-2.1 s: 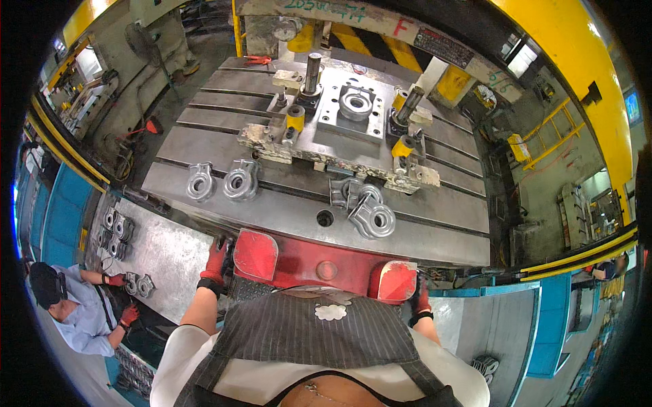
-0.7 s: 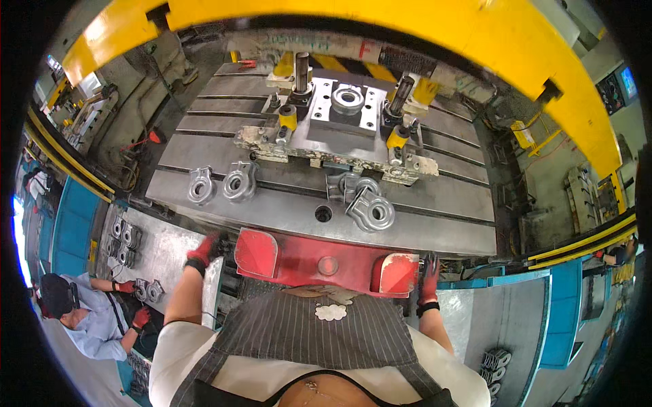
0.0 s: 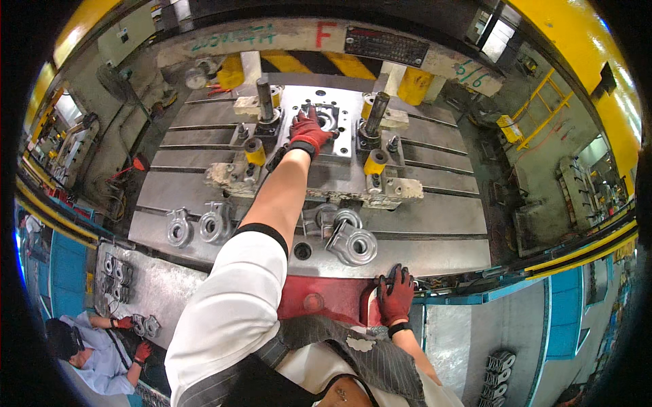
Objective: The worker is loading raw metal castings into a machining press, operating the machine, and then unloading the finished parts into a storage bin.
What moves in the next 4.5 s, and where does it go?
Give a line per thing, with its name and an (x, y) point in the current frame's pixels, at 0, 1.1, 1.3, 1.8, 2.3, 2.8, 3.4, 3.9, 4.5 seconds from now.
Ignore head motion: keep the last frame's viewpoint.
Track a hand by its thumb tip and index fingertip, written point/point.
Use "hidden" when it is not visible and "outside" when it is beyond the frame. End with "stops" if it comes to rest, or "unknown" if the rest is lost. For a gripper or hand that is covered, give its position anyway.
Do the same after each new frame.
ring-shaped metal casting: (323, 119) (344, 278) (306, 304) (211, 267) (178, 226) (176, 216) (171, 224) stops
ring-shaped metal casting: (354, 245) (354, 245) (354, 245) (354, 245) (354, 245) (354, 245) (351, 235) (325, 119) (323, 121)
left hand: (334, 135)/(308, 104) (329, 300)/(333, 237) (312, 314)/(291, 266) (183, 242)/(227, 223) (197, 238)/(171, 214) (188, 226)/(168, 207) (276, 262)/(268, 237) stops
right hand: (382, 283)/(402, 267) (399, 252)/(373, 233) (384, 271)/(354, 248) (312, 291)/(306, 240) (367, 293)/(374, 271) (375, 281)/(386, 261) (356, 261)/(365, 214) (319, 117)/(344, 107) (310, 134)/(338, 110)

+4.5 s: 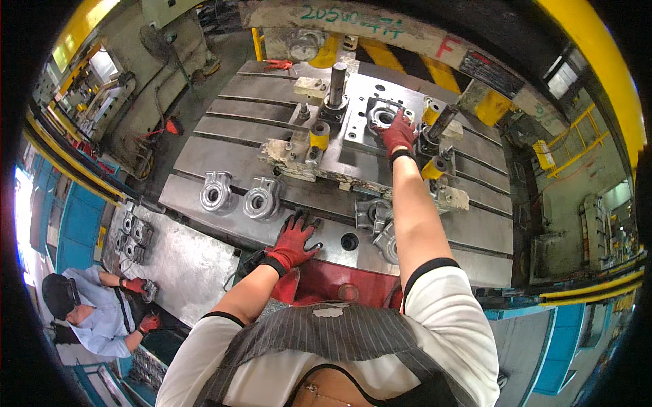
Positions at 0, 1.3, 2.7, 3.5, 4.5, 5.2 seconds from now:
ring-shaped metal casting: (385, 117) (382, 113) (382, 117) (363, 123) (227, 198) (226, 200)
ring-shaped metal casting: (388, 244) (388, 244) (388, 244) (388, 244) (393, 241) (408, 156)
left hand: (318, 250)/(313, 226) (263, 279)/(265, 276) (394, 135)/(370, 106) (370, 137)/(349, 106) (262, 191)/(246, 172) (301, 251)/(297, 226)
right hand: (372, 128)/(402, 110) (420, 305)/(416, 299) (426, 280)/(445, 273) (428, 281)/(446, 272) (390, 259)/(407, 228) (413, 153)/(407, 138)

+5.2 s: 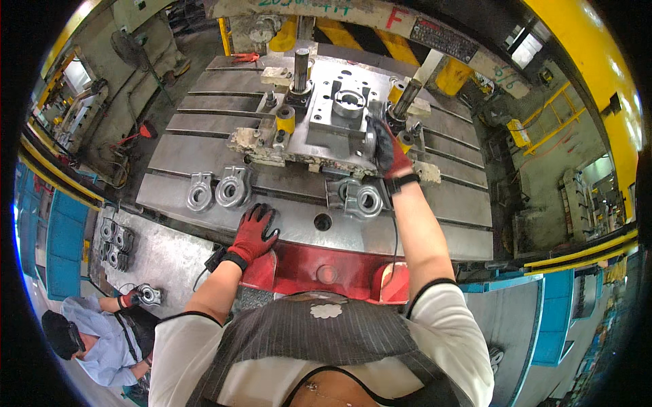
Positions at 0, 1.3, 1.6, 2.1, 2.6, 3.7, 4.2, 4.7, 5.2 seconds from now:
ring-shaped metal casting: (374, 132) (347, 93) (346, 93) (348, 83) (347, 95) stops
left hand: (276, 236)/(270, 211) (277, 237)/(274, 213) (276, 238)/(272, 214) (277, 236)/(273, 212) (276, 238)/(273, 213) (275, 241)/(268, 215) (276, 242)/(270, 217) (276, 239)/(269, 217) (234, 261)/(237, 252)
right hand: (378, 129)/(372, 116) (335, 111)/(362, 84) (333, 109)/(359, 82) (334, 94)/(366, 71) (332, 103)/(361, 86) (386, 197)/(396, 178) (334, 112)/(342, 98) (350, 123)/(360, 104) (402, 294)/(405, 281)

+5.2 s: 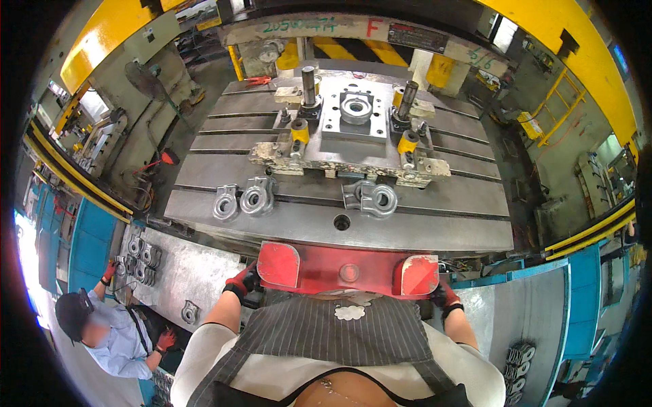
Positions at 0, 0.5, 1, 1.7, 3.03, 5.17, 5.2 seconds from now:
ring-shaped metal casting: (357, 106) (357, 106) (357, 106) (357, 106) (259, 172) (225, 202) (225, 202)
ring-shaped metal casting: (379, 200) (379, 200) (379, 200) (379, 200) (379, 200) (357, 108) (357, 108)
left hand: (260, 269)/(263, 261) (257, 290)/(262, 267) (264, 279)/(263, 273) (330, 131)/(317, 112) (262, 184)/(261, 160) (308, 236)/(303, 217) (308, 236)/(303, 217)
right hand: (426, 292)/(428, 279) (425, 278)/(420, 273) (424, 278)/(420, 273) (412, 254)/(429, 238) (415, 252)/(428, 236) (351, 107)/(378, 97) (353, 110)/(380, 98)

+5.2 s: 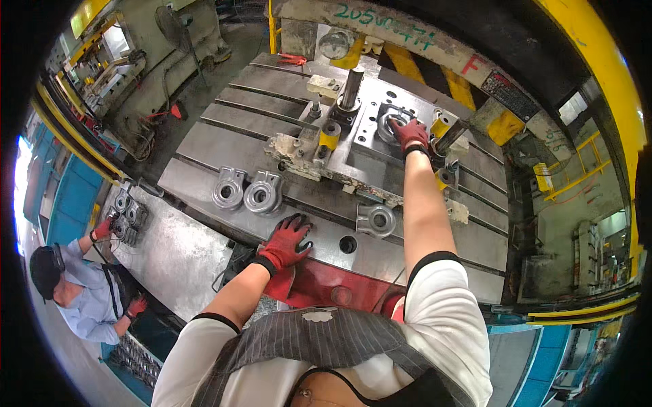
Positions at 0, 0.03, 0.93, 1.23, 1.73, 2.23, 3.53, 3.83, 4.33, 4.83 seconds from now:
ring-shaped metal casting: (394, 124) (394, 124) (393, 122) (393, 122) (393, 122) hidden (399, 118) (385, 148) (237, 173) (222, 182)
left hand: (309, 249)/(308, 227) (309, 249)/(308, 227) (256, 231)/(256, 220) (252, 274)/(257, 266) (248, 271)/(249, 265) (251, 270)/(253, 265) (407, 135)/(390, 101) (383, 148)/(393, 138) (244, 188)/(232, 158) (235, 187)/(220, 163)
right hand: (389, 121)/(419, 118) (390, 124)/(420, 120) (441, 270)/(438, 264) (410, 319)/(412, 309) (407, 315)/(407, 305) (407, 318)/(407, 309) (399, 291)/(420, 274) (400, 289)/(420, 273) stops

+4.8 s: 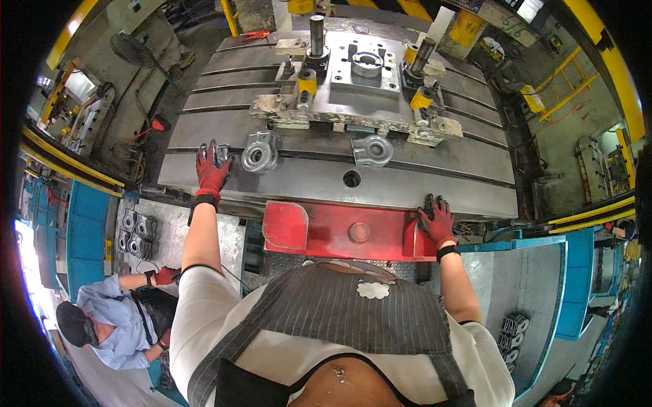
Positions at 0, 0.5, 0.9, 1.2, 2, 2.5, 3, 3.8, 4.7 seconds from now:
ring-shaped metal casting: (373, 151) (371, 150) (371, 145) (398, 74) (367, 58) (365, 53) (366, 58) stops
left hand: (231, 159)/(212, 141) (309, 192)/(304, 169) (309, 193)/(303, 173) (311, 194)/(304, 174) (311, 194)/(305, 173) (311, 194)/(305, 174) (311, 195)/(306, 174) (310, 191)/(305, 171) (277, 213)/(271, 197)
right hand: (419, 214)/(432, 200) (377, 170)/(375, 151) (379, 149)/(375, 143) (394, 64)/(398, 67) (356, 67)/(378, 50) (352, 65)/(382, 44) (355, 68)/(382, 51) (443, 166)/(446, 157) (441, 166)/(444, 156)

